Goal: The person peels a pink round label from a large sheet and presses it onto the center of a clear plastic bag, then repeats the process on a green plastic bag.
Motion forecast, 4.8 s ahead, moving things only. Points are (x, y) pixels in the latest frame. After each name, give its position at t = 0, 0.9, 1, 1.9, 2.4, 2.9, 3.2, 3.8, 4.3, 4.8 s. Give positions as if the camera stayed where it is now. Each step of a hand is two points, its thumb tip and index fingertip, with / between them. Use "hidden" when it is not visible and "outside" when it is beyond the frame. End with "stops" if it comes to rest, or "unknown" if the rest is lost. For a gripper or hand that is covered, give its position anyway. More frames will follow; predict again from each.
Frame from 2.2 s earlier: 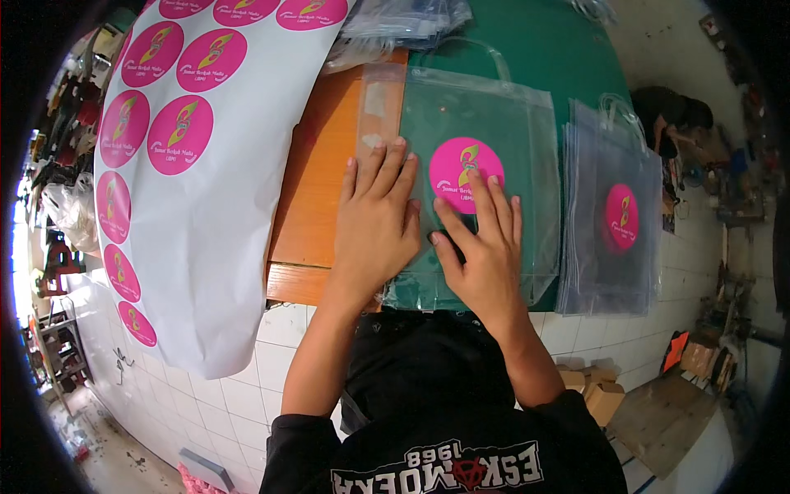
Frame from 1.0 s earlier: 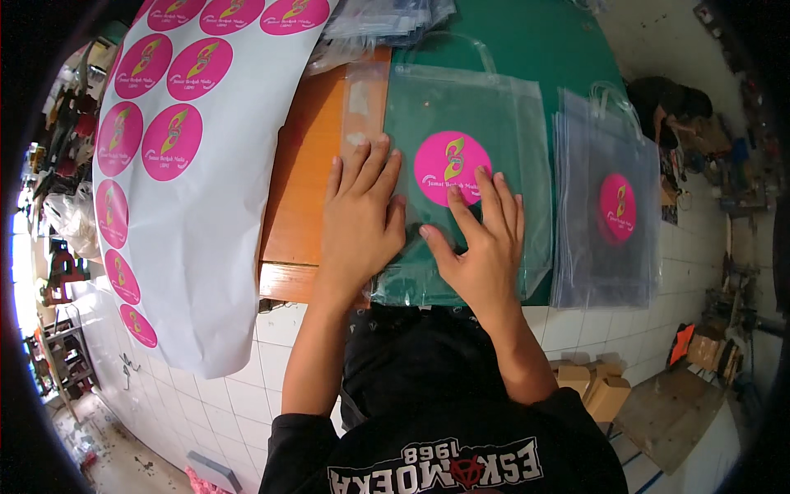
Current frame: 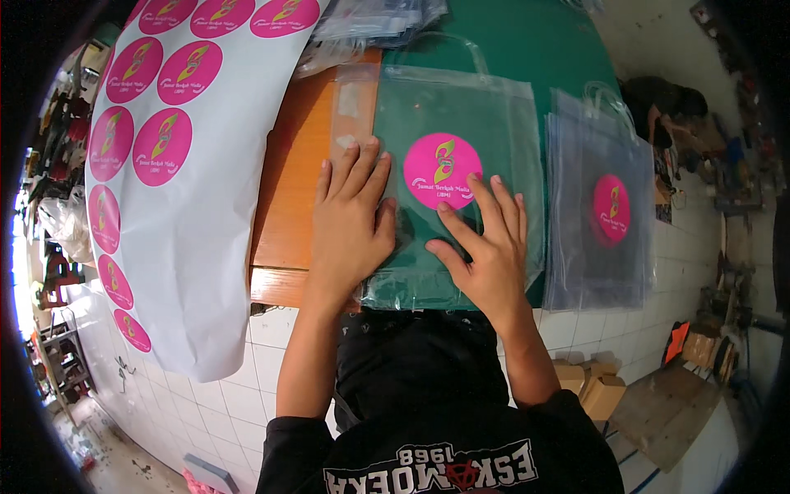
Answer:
right hand: (428, 243)/(442, 206) (441, 235)/(462, 201) (442, 231)/(463, 199) (442, 232)/(468, 190) (443, 226)/(473, 183) (443, 226)/(472, 179) (446, 223)/(477, 179) (447, 223)/(470, 178) stops

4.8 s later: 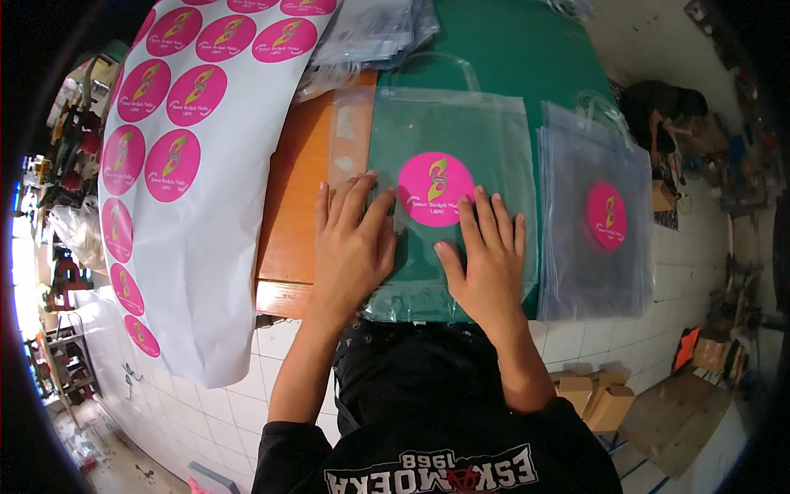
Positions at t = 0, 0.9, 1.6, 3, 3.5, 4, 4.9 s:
clear plastic bag with pink round label: (432, 196) (432, 192) (431, 192) (433, 201) stops
left hand: (385, 219)/(393, 191) (396, 231)/(402, 206) (395, 230)/(402, 207) (417, 319)/(430, 302) (471, 271)/(456, 203) (470, 255)/(464, 206) (453, 270)/(450, 233)
right hand: (440, 241)/(465, 197) (448, 224)/(446, 205) (462, 209)/(467, 200) (487, 338)/(490, 332) (473, 284)/(481, 257) (478, 283)/(495, 248) (470, 279)/(492, 242)

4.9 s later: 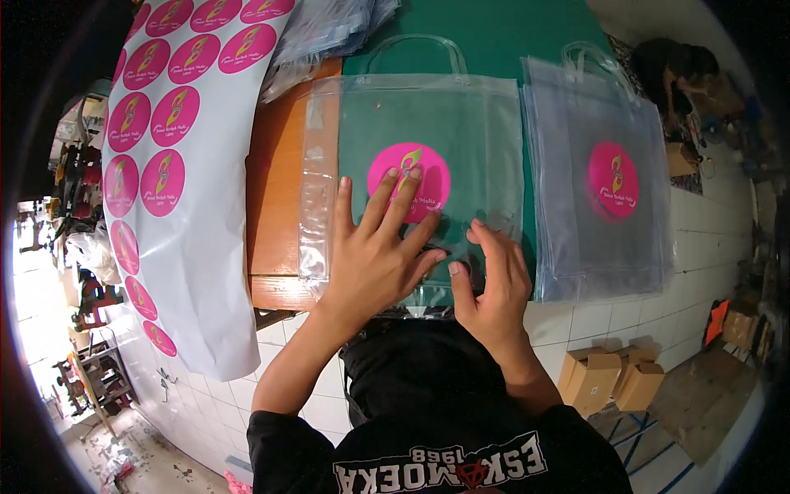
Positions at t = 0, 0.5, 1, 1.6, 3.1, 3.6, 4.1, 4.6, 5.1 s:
left hand: (439, 250)/(433, 212) (449, 196)/(442, 149) (441, 249)/(441, 198) (447, 245)/(443, 195) (416, 267)/(400, 213) (449, 258)/(438, 206) (454, 248)/(439, 198) (462, 231)/(446, 173) (450, 213)/(444, 164)

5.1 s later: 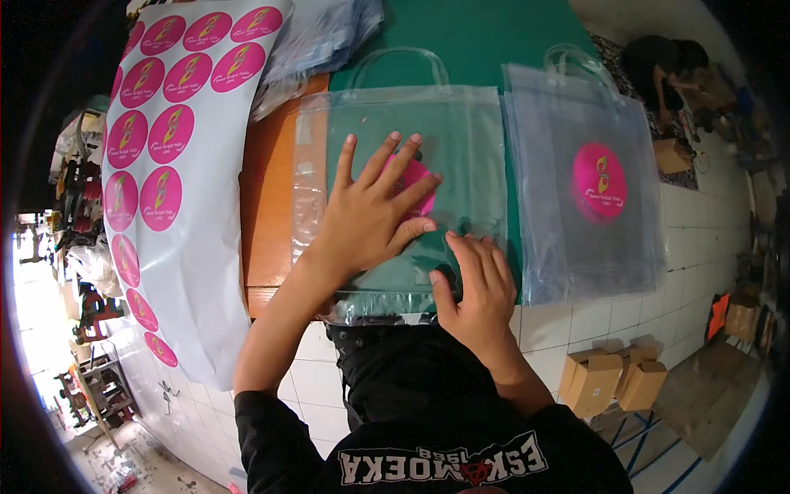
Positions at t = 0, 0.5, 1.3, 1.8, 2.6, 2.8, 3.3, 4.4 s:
left hand: (437, 222)/(430, 174) (365, 174)/(363, 137) (378, 251)/(356, 212) (377, 253)/(365, 210) (379, 248)/(349, 202) (371, 245)/(349, 201) (370, 243)/(349, 199) unknown
right hand: (439, 270)/(451, 232) (438, 268)/(451, 229) (423, 221)/(428, 178) (409, 250)/(414, 214) (394, 254)/(397, 194) (391, 272)/(386, 215) (388, 257)/(381, 208) (382, 267)/(376, 216)

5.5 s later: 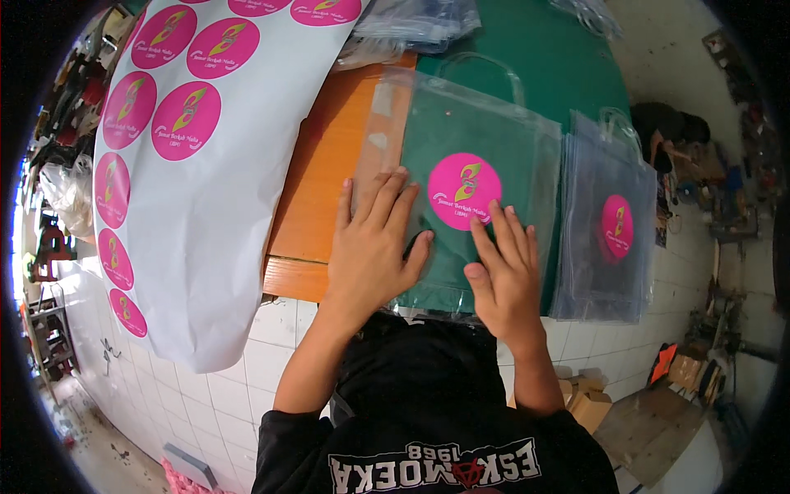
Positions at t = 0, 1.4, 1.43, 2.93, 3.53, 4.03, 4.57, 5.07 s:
right hand: (458, 266)/(470, 220) (415, 201)/(444, 153) (421, 198)/(451, 153) (421, 209)/(442, 157) (465, 239)/(457, 222) (443, 226)/(458, 173) (460, 201)/(479, 161) (453, 299)/(451, 236)

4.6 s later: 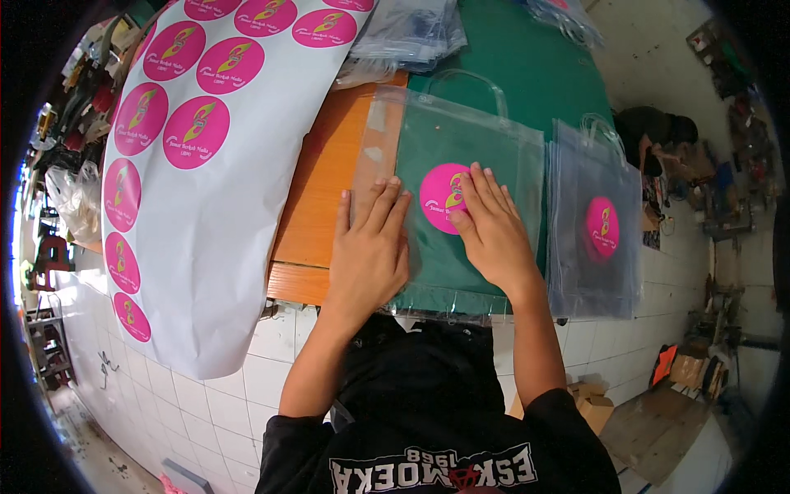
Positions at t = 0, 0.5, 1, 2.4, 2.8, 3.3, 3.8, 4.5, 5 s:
right hand: (450, 209)/(467, 172) (447, 299)/(443, 241) (428, 282)/(447, 234) (451, 191)/(466, 166) (405, 228)/(421, 173) (438, 278)/(431, 235) (421, 253)/(431, 200) (433, 276)/(442, 233) (398, 268)/(413, 209)

